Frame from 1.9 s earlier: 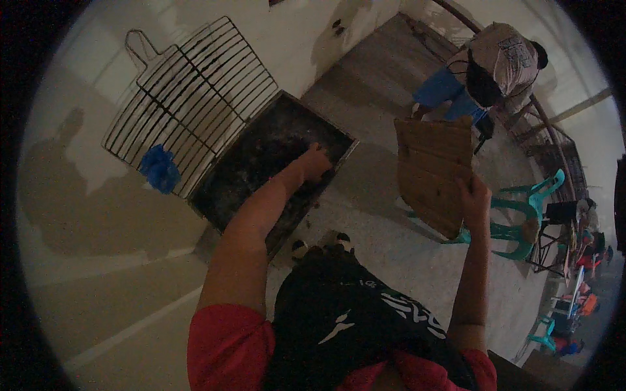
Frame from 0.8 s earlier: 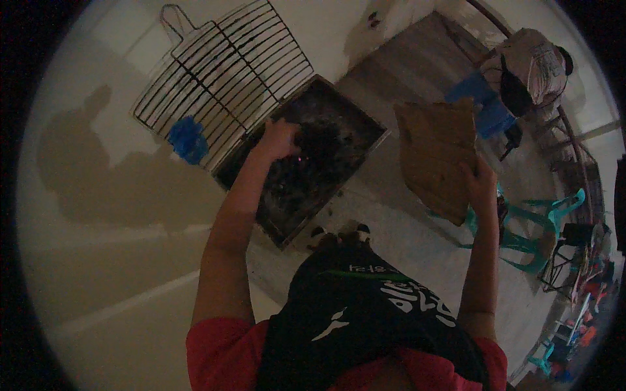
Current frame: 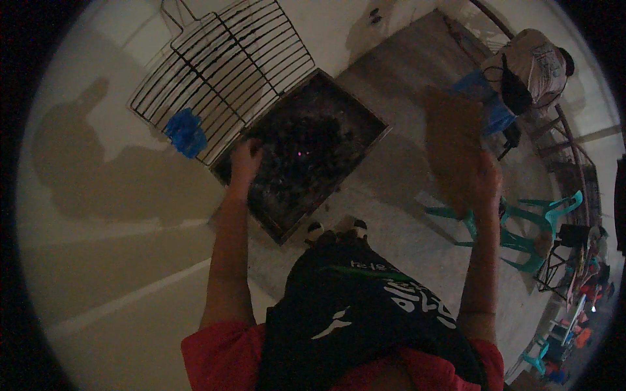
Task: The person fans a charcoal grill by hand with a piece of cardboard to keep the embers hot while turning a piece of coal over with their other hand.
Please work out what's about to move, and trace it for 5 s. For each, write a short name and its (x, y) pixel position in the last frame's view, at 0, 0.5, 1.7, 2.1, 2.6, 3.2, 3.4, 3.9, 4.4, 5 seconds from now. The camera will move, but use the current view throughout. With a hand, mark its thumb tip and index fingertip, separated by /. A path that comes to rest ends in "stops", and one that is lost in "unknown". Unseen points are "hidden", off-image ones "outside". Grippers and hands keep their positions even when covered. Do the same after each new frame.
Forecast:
brown cardboard sheet: (454, 149) (326, 163) (340, 161) (422, 128) (389, 139) (374, 169) (401, 141) (365, 149) (415, 133) (390, 141)
left hand: (262, 151)/(257, 142) (266, 176)/(260, 170) (287, 186)/(278, 176) (288, 190)/(280, 183) (285, 165)/(281, 156) (262, 147)/(257, 139) (257, 169)/(252, 161) (285, 192)/(277, 184) (292, 174)/(287, 166) (295, 202)/(291, 189)
right hand: (469, 162)/(470, 154) (384, 159)/(381, 147) (399, 148)/(402, 139) (429, 132)/(432, 122) (441, 136)/(445, 124) (442, 153)/(443, 143) (433, 143)/(436, 132) (417, 137)/(417, 124) (433, 136)/(436, 125) (425, 143)/(426, 131)

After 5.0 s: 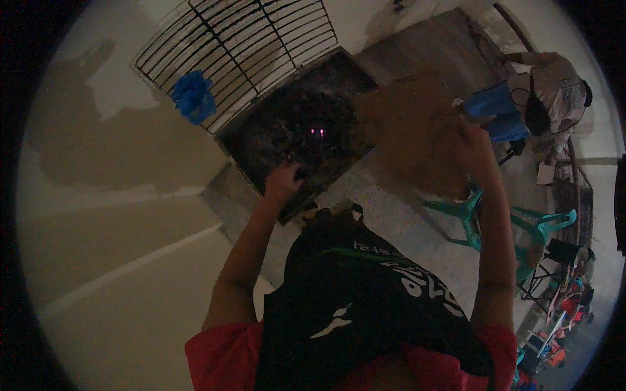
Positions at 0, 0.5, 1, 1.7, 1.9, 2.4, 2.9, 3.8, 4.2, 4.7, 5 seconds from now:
brown cardboard sheet: (413, 132) (434, 133) (440, 126) (450, 105) (448, 97) (472, 133) (479, 140) (476, 137) (477, 137) (459, 131) (428, 127)
left hand: (300, 180)/(297, 167) (300, 163)/(294, 155) (278, 161)/(272, 151) (340, 166)/(342, 156) (348, 154)/(351, 146) (357, 148)/(355, 145) (356, 147)/(354, 145) (357, 144)/(357, 142) (363, 139)/(364, 135) (326, 124)/(323, 113) (294, 112)/(288, 104)
right hand: (449, 140)/(451, 128) (463, 138)/(467, 131) (453, 138)/(457, 129) (457, 106)/(459, 97) (484, 108)/(489, 99) (509, 143)/(512, 133) (512, 155)/(512, 151) (509, 152)/(507, 150) (509, 154)/(509, 149) (497, 142)/(497, 134) (456, 137)/(456, 126)

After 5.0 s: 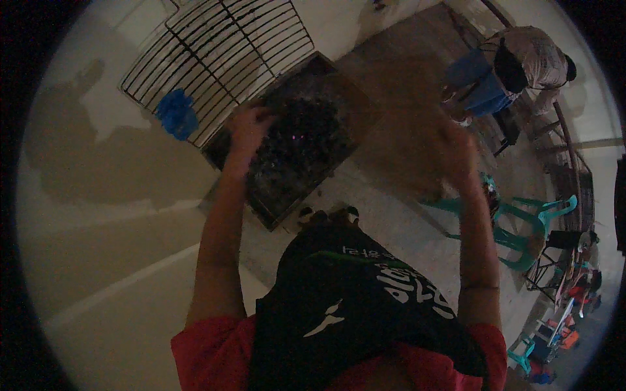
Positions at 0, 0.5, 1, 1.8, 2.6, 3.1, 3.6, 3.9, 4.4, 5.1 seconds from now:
brown cardboard sheet: (403, 122) (324, 141) (371, 110) (283, 226) (361, 166) (254, 161) (279, 147) (229, 174) (372, 150) (420, 186)
small black charcoal piece: (264, 116) (184, 160) (175, 169) (181, 231) (176, 187) (179, 173) (187, 179) (187, 187) (311, 177) (300, 157)
left hand: (271, 121)/(265, 113) (190, 163)/(185, 159) (179, 171)/(176, 166) (184, 234)/(180, 230) (176, 191)/(176, 185) (180, 177)/(180, 171) (187, 181)/(188, 178) (186, 191)/(186, 186) (305, 183)/(312, 170) (318, 176)/(323, 171)
right hand: (433, 129)/(433, 118) (368, 139)/(365, 125) (375, 131)/(381, 119) (348, 199)/(343, 180) (361, 172)/(370, 158) (289, 183)/(297, 166) (310, 158)/(310, 140) (284, 155)/(288, 137) (403, 168)/(419, 156) (450, 215)/(461, 208)

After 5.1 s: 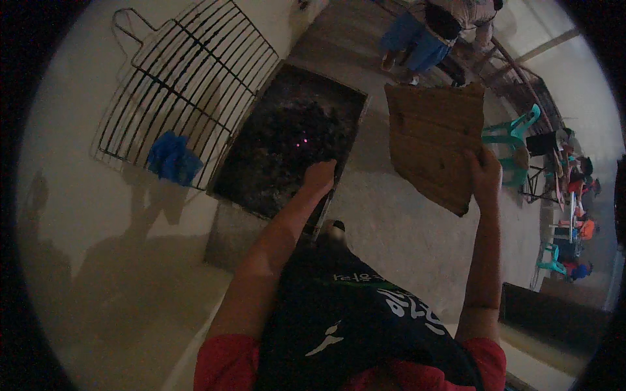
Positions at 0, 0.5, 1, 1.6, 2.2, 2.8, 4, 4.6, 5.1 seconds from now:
brown cardboard sheet: (435, 140) (431, 143) (354, 168) (411, 140) (412, 154) (413, 125) (358, 140) (398, 105) (310, 179)
small black charcoal piece: (313, 159) (301, 148) hidden hidden hidden hidden (240, 264) stops
left hand: (329, 171)/(331, 165) (305, 156)/(299, 147) (284, 185)/(280, 178) (310, 200)/(304, 196) (282, 179)/(279, 176) (252, 177)/(246, 169) (245, 262)/(244, 261) stops
right hand: (468, 152)/(471, 145) (465, 154)/(466, 145) (415, 158)/(412, 147) (439, 149)/(441, 136) (440, 161)/(443, 152) (427, 129)/(428, 120) (385, 136)/(382, 123) (389, 123)/(390, 115) (370, 140)/(370, 131)

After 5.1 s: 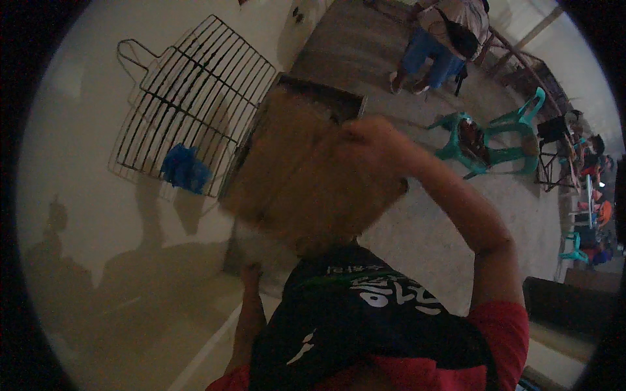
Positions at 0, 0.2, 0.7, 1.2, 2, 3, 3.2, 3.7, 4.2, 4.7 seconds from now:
brown cardboard sheet: (303, 174) (367, 117) (312, 155) (370, 132) (401, 151) (411, 129) (358, 148) (394, 127) (310, 203) (372, 111)
small black charcoal piece: (255, 266) (259, 258) (257, 266) (237, 214) hidden (293, 146) (269, 156) (240, 201) (242, 207) (243, 213)
left hand: (259, 263)/(257, 263) (263, 258)/(261, 257) (259, 264)/(259, 261) (244, 219)/(239, 214) (257, 167)/(257, 163) (295, 149)/(291, 139) (272, 162)/(267, 153) (243, 206)/(239, 200) (241, 225)/(238, 219) (244, 218)/(241, 211)
right hand: (353, 133)/(355, 125) (361, 118)/(365, 112) (352, 129)/(354, 123) (378, 136)/(380, 125) (428, 155)/(432, 148) (424, 136)/(428, 126) (406, 141)/(408, 131) (378, 135)/(376, 124) (346, 166)/(345, 157) (380, 134)/(379, 122)

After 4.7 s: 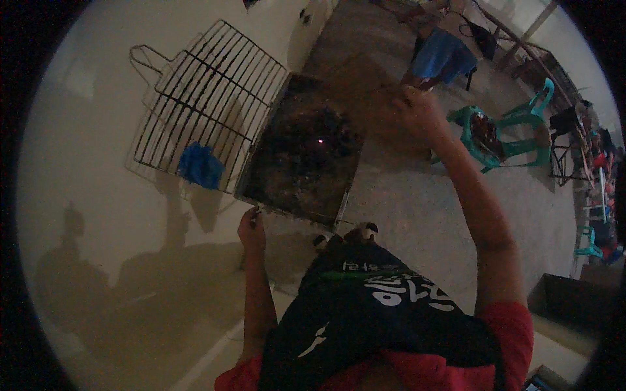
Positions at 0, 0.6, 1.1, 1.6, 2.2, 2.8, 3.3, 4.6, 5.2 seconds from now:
brown cardboard sheet: (377, 103) (345, 158) (418, 105) (371, 147) (396, 132) (407, 134) (396, 129) (403, 132) (422, 123)
small black charcoal piece: (258, 210) (266, 156) hidden hidden (310, 123) (277, 129) (280, 149) (285, 143) (280, 140)
left hand: (259, 215)/(256, 208) (271, 162)/(264, 154) (274, 151)/(279, 138) (279, 147)/(282, 141) (310, 128)/(311, 117) (280, 135)/(278, 127) (283, 156)/(279, 147) (286, 150)/(285, 139) (283, 146)/(281, 138)
right hand: (386, 124)/(384, 113) (389, 128)/(385, 119) (427, 109)/(430, 107) (421, 131)/(424, 126) (434, 128)/(436, 123) (430, 136)/(433, 126) (432, 130)/(434, 124) (442, 131)/(447, 130) (458, 131)/(459, 125)

